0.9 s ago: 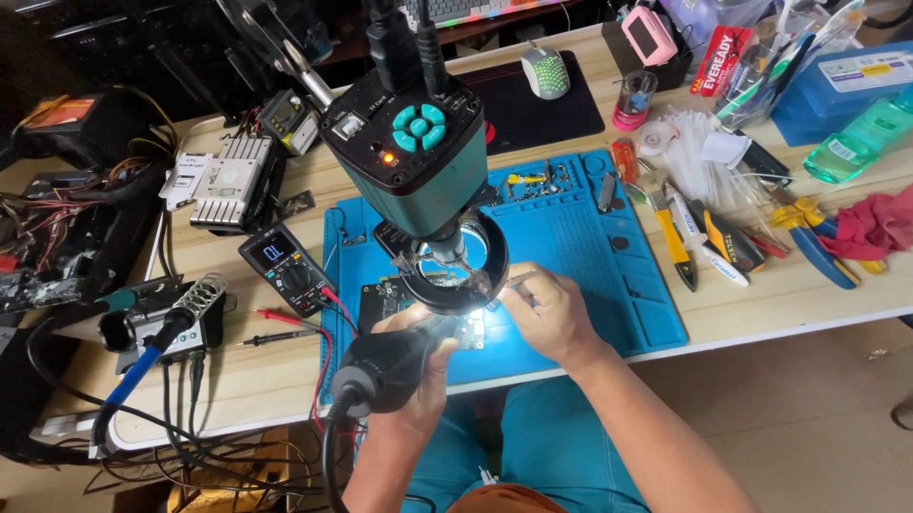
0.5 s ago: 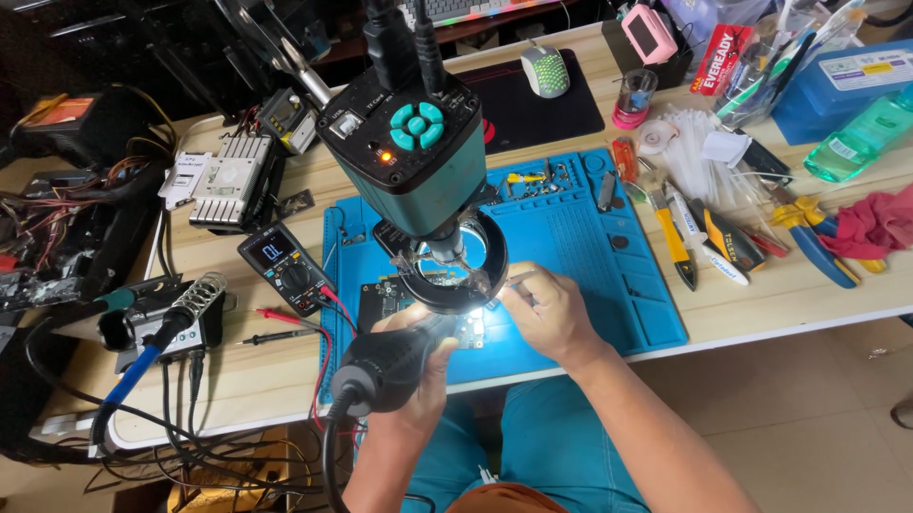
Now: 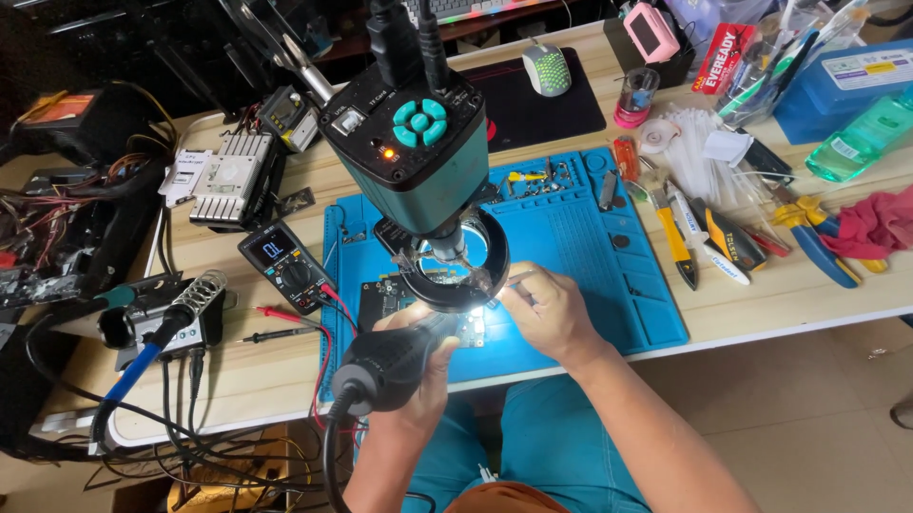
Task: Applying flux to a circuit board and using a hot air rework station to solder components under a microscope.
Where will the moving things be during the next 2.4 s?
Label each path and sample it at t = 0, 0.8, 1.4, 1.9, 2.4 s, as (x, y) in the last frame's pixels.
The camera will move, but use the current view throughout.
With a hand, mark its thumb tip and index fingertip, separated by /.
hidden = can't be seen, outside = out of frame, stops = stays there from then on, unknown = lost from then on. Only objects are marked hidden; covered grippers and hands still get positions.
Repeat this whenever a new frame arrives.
metal tweezers: (518, 289) (517, 289) (517, 289) (524, 270) (523, 267)
right hand: (507, 286)/(504, 289) (508, 287)/(512, 299) (507, 288)/(515, 303) (520, 277)/(512, 268) (520, 270)/(515, 262)

